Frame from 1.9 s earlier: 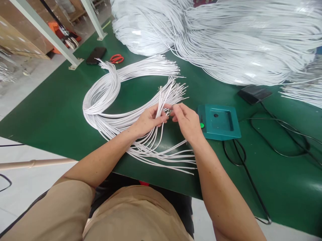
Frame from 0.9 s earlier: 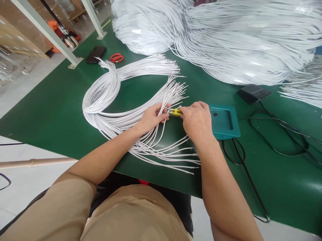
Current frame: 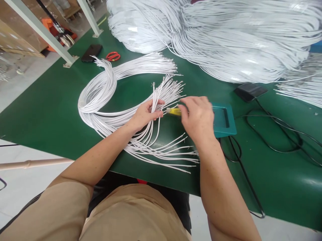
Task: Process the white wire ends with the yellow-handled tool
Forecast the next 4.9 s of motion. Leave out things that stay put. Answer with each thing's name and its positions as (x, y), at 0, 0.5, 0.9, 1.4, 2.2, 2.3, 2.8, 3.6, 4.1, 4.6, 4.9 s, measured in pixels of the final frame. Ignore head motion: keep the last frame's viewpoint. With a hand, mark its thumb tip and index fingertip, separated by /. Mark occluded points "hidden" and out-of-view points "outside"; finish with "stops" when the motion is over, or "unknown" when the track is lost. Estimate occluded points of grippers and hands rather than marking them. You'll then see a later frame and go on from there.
left hand: (165, 114)/(164, 104) (162, 115)/(166, 104) (161, 107)/(165, 101) (166, 115)/(159, 111) (167, 115)/(160, 112) (167, 115)/(160, 112) (168, 115)/(158, 113) (165, 114)/(158, 112) (164, 112)/(156, 111) (164, 113)/(157, 111) (166, 115)/(164, 106)
right hand: (180, 107)/(177, 104) (157, 127)/(158, 136) (161, 115)/(162, 121) (169, 101)/(169, 107) (168, 106)/(168, 111) (167, 107)/(168, 112) (165, 109)/(165, 108) (167, 110)/(172, 114) (168, 103)/(167, 106) (169, 100)/(168, 104) (164, 108)/(165, 111)

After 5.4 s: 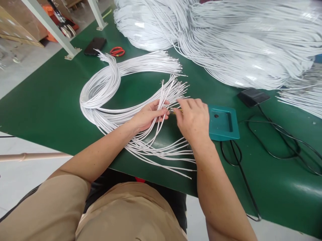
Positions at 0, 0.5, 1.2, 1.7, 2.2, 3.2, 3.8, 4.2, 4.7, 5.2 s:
left hand: (171, 110)/(169, 105) (172, 112)/(170, 105) (169, 112)/(169, 107) (168, 109)/(166, 104) (168, 111)/(169, 102) (172, 120)/(163, 113) (171, 117)/(163, 113) (168, 115)/(162, 112) (168, 114)/(162, 111) (170, 115)/(173, 108)
right hand: (178, 108)/(177, 107) (187, 113)/(182, 113) (199, 107)/(200, 102) (154, 126)/(154, 129) (158, 126)/(160, 133) (171, 108)/(171, 112) (172, 109)/(172, 109) (171, 110)/(173, 110) (175, 105)/(173, 109) (171, 110)/(170, 115)

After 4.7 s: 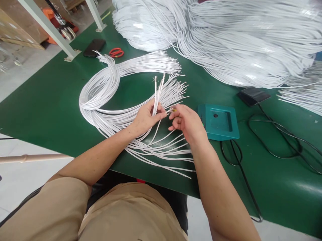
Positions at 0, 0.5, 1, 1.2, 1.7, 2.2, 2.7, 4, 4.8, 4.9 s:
bunch of white wires: (155, 110) (159, 111) (162, 110) (162, 110) (162, 111) (162, 110) (159, 108) (162, 111) (160, 112) (159, 111)
left hand: (167, 114)/(161, 112) (169, 116)/(172, 108) (170, 115)/(172, 105) (170, 115)/(171, 105) (168, 116)/(169, 108) (169, 116)/(168, 109) (168, 114)/(166, 111) (171, 119)/(164, 116) stops
right hand: (174, 106)/(171, 109) (170, 110)/(169, 115) (185, 111)/(182, 114) (188, 112)/(182, 115) (190, 112)/(182, 114) (199, 108)/(199, 103) (153, 130)/(154, 133) (172, 107)/(173, 111) (175, 102)/(173, 110) (175, 102)/(172, 109)

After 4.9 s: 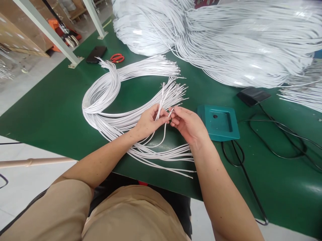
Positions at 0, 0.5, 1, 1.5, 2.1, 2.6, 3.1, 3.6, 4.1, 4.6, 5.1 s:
left hand: (170, 118)/(164, 116) (171, 117)/(174, 108) (170, 119)/(172, 107) (169, 118)/(170, 107) (168, 118)/(170, 108) (167, 119)/(168, 108) (167, 109)/(167, 110) (172, 122)/(166, 119) (171, 118)/(161, 116) (172, 117)/(159, 118) (169, 117)/(172, 108)
right hand: (174, 104)/(172, 111) (171, 110)/(170, 111) (171, 109)/(170, 114) (185, 115)/(183, 113) (188, 112)/(181, 114) (199, 109)/(199, 103) (155, 137)/(157, 141) (176, 107)/(179, 113) (173, 106)/(173, 115) (171, 111)/(169, 106) (171, 112)/(172, 114)

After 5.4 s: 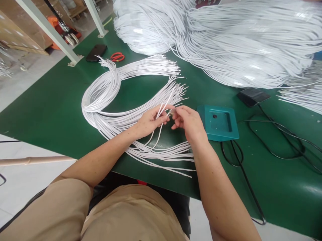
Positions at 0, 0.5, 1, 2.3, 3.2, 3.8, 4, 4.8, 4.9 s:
left hand: (169, 117)/(174, 109) (169, 116)/(170, 107) (168, 116)/(169, 107) (167, 112)/(169, 109) (171, 117)/(158, 115) (171, 118)/(160, 116) (171, 118)/(160, 117) (169, 117)/(173, 110) (169, 117)/(173, 109)
right hand: (175, 110)/(174, 114) (177, 111)/(176, 111) (189, 113)/(182, 115) (160, 131)/(162, 139) (174, 104)/(173, 110) (170, 109)/(169, 111) (170, 111)/(168, 107) (174, 111)/(173, 114) (174, 108)/(171, 110)

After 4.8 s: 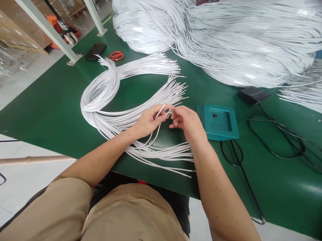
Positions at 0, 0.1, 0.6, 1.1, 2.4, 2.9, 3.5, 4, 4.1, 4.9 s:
bunch of white wires: (158, 114) (158, 112) (159, 112) (158, 112) (155, 117) (160, 120) (162, 122) stops
left hand: (169, 117)/(173, 109) (169, 117)/(173, 108) (168, 115)/(169, 107) (167, 116)/(169, 107) (164, 106)/(168, 107) (170, 117)/(169, 118) (170, 115)/(169, 114) (168, 115)/(169, 111) (167, 117)/(173, 108) (168, 115)/(170, 106)
right hand: (173, 110)/(173, 113) (174, 107)/(171, 110) (174, 110)/(172, 112) (186, 113)/(180, 113) (157, 131)/(159, 139) (166, 110)/(170, 113) (171, 110)/(170, 104) (170, 111)/(171, 111) (171, 112)/(172, 114) (180, 111)/(180, 110)

